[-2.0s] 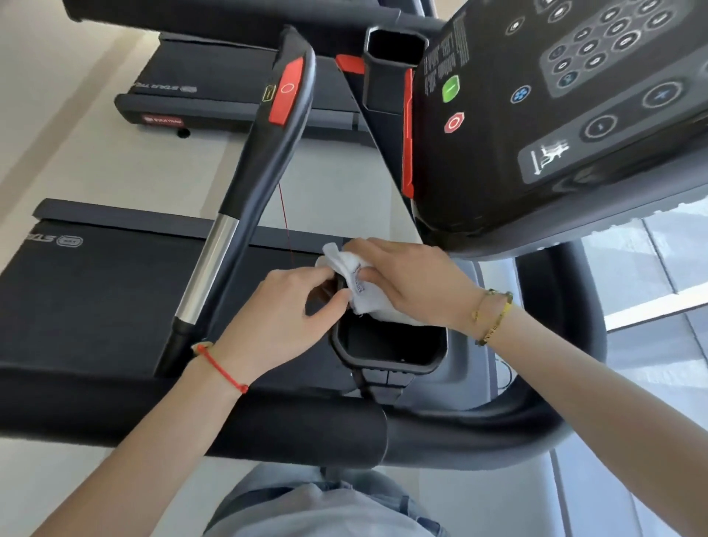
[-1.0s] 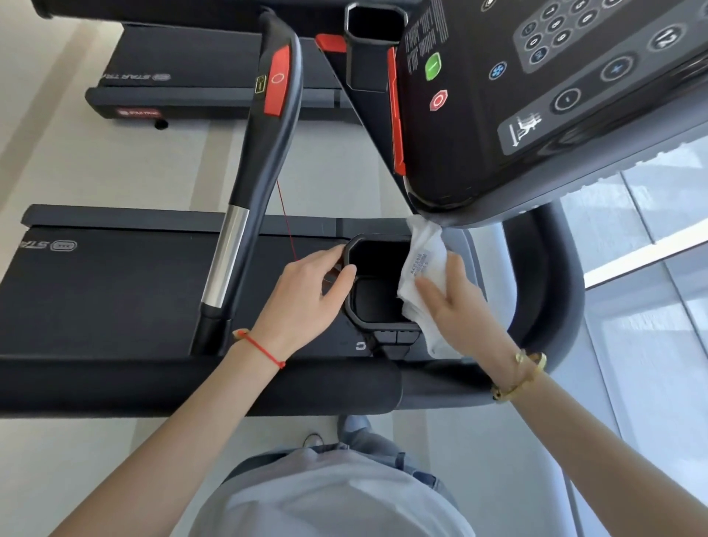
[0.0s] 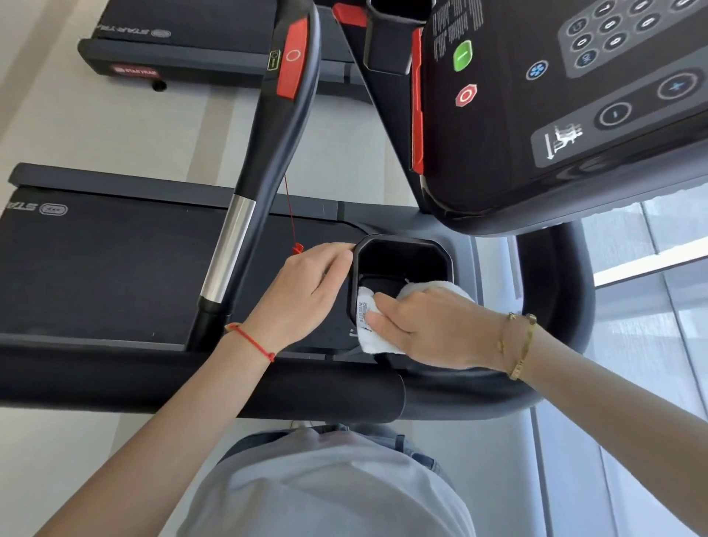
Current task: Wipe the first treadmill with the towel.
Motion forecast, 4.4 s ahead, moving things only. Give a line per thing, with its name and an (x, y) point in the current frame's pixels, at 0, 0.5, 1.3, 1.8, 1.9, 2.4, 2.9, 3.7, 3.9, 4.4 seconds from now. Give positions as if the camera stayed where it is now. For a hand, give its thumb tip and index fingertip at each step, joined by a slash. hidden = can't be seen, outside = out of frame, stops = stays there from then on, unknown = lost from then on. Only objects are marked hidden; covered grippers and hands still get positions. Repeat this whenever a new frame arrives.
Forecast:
white towel: (387, 319) (381, 319) (424, 299) (420, 256) (397, 229) (387, 244) (381, 238) (388, 242) (441, 265) (452, 301)
left hand: (346, 252)/(363, 251) (349, 257)/(361, 255) (351, 267)/(367, 254) (352, 269)/(366, 261) (352, 268)/(366, 263) (351, 271)/(364, 267) (351, 269)/(369, 256) (352, 268)/(367, 260) (351, 270)/(367, 266) (351, 269)/(366, 270)
right hand: (373, 308)/(379, 300) (363, 316)/(364, 300) (416, 313)/(417, 296) (444, 264)/(431, 245) (417, 244)/(410, 216) (408, 272)/(394, 225) (395, 254)/(391, 212) (418, 266)/(401, 233) (447, 285)/(449, 256) (432, 305)/(453, 312)

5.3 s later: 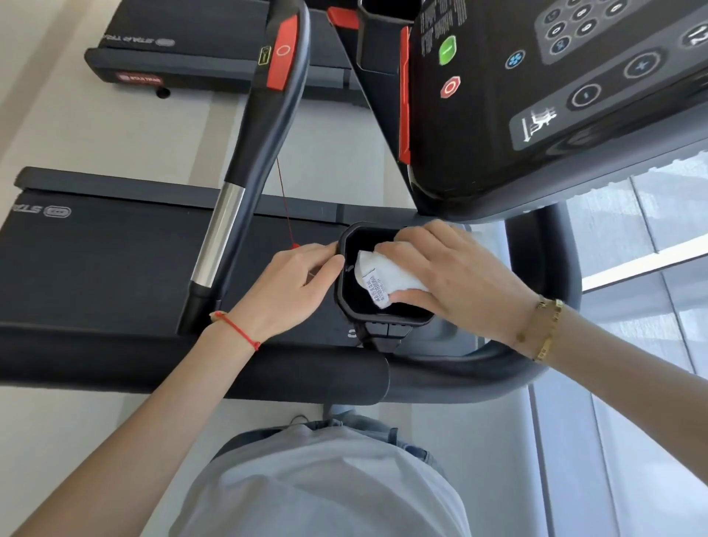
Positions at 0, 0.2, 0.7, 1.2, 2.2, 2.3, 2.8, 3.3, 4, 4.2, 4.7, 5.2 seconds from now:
white towel: (387, 277) (375, 281) (372, 277) (373, 292) (361, 263) (340, 278) (340, 280) (369, 230) (377, 238) (410, 257) (420, 272) (365, 279)
left hand: (337, 256)/(354, 253) (338, 255)/(352, 250) (338, 256)/(355, 251) (337, 256)/(354, 243) (313, 246)/(331, 229) (301, 250)/(319, 234) (308, 259)/(319, 237) (329, 257)/(346, 241) (346, 254)/(350, 227) stops
right hand: (391, 289)/(385, 247) (375, 287)/(358, 248) (372, 288)/(360, 266) (374, 299)/(365, 291) (374, 273)/(369, 233) (341, 312)/(338, 260) (347, 323)/(322, 273) (380, 244)/(371, 203) (390, 248)/(391, 209) (415, 271)/(428, 228) (422, 293)/(431, 250) (366, 295)/(342, 254)

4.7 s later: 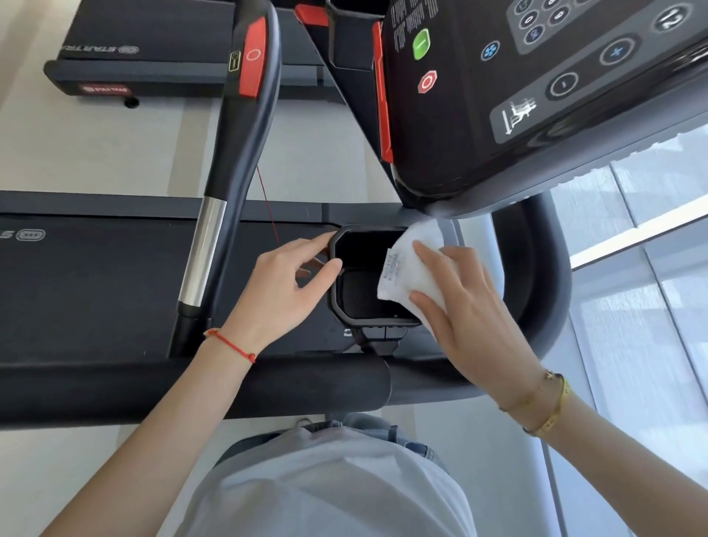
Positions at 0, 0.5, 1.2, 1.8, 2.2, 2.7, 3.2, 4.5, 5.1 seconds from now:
white towel: (413, 271) (357, 282) (365, 301) (364, 302) (379, 303) (361, 352) (315, 394) (22, 377) outside
left hand: (336, 261)/(341, 229) (331, 261)/(338, 228) (330, 263)/(335, 229) (334, 265)/(335, 226) (320, 310)/(320, 259) (296, 368)/(303, 346) (250, 395)/(256, 367) outside outside
right hand: (416, 292)/(421, 247) (360, 298)/(332, 259) (370, 299)/(387, 298) (364, 300)/(382, 307) (374, 304)/(363, 288) (379, 383)/(362, 350) (301, 423)/(298, 374) outside/(39, 343) outside

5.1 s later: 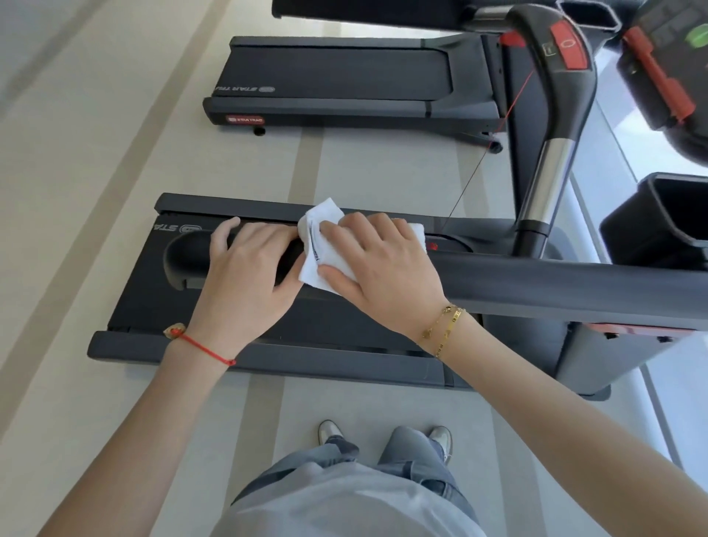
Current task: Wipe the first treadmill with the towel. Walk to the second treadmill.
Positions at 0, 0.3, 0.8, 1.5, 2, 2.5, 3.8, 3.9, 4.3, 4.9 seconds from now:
white towel: (335, 247) (280, 244) (155, 245) (8, 367) outside outside outside outside outside outside
left hand: (303, 256)/(298, 248) (244, 254)/(244, 238) (123, 287)/(109, 262) outside outside outside outside outside outside outside
right hand: (326, 256)/(336, 228) (273, 258)/(281, 225) (166, 261)/(148, 233) (27, 378)/outside outside outside outside outside outside outside

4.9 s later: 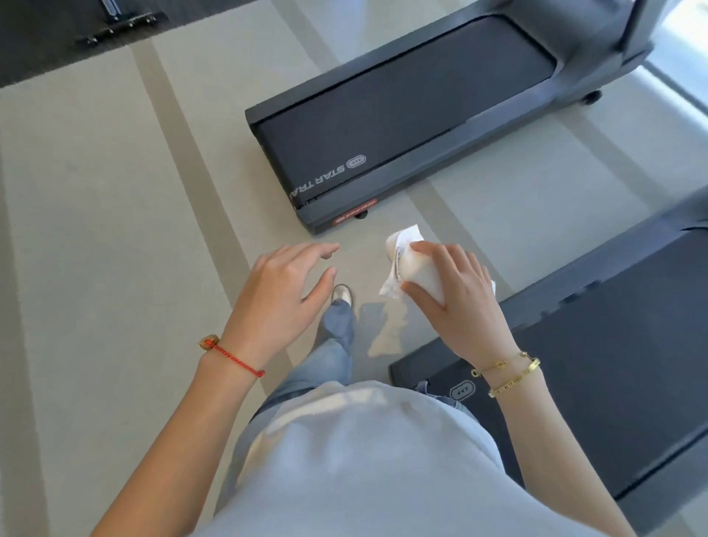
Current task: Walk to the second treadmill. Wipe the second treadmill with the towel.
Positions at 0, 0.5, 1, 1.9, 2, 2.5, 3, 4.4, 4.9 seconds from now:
white towel: (415, 267) (479, 102) (587, 60) outside outside outside outside outside outside
left hand: (328, 273)/(335, 251) (414, 74)/(423, 71) (543, 24)/(556, 21) outside outside outside outside outside outside
right hand: (408, 284)/(416, 252) (468, 109)/(485, 94) (573, 63)/(595, 55) outside outside outside outside outside outside

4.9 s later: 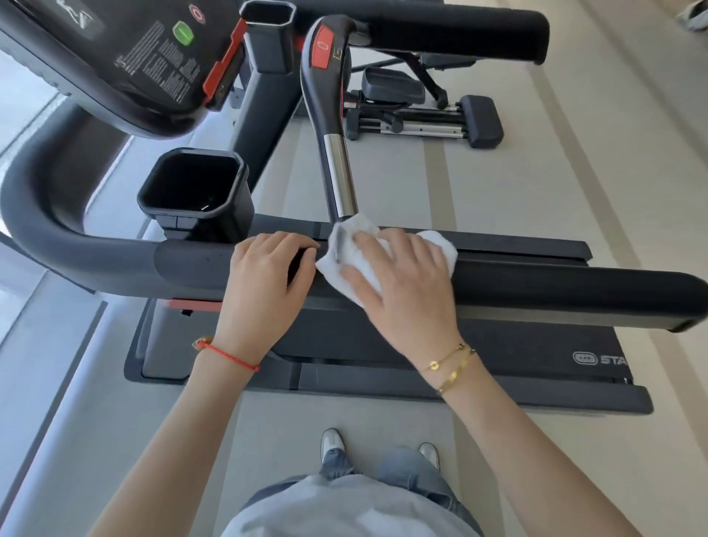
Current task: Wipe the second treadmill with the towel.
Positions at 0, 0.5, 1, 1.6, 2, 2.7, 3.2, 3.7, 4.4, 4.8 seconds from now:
white towel: (363, 256) (362, 259) (490, 263) (618, 269) (696, 281) (689, 278) (686, 280) (646, 278) (651, 269) (676, 281)
left hand: (305, 251)/(313, 251) (301, 251)/(311, 254) (434, 256)/(438, 254) (575, 261)/(570, 261) (590, 259)/(568, 274) (579, 259)/(559, 277) (579, 260)/(557, 278) (590, 256)/(565, 275) (579, 252)/(547, 282) (582, 256)/(546, 281)
right hand: (352, 260)/(363, 238) (352, 262)/(365, 239) (494, 256)/(500, 254) (635, 263)/(633, 266) (699, 275)/(690, 261) (692, 269)/(664, 267) (681, 269)/(658, 262) (659, 281)/(632, 267) (651, 262)/(628, 273) (681, 281)/(662, 263)

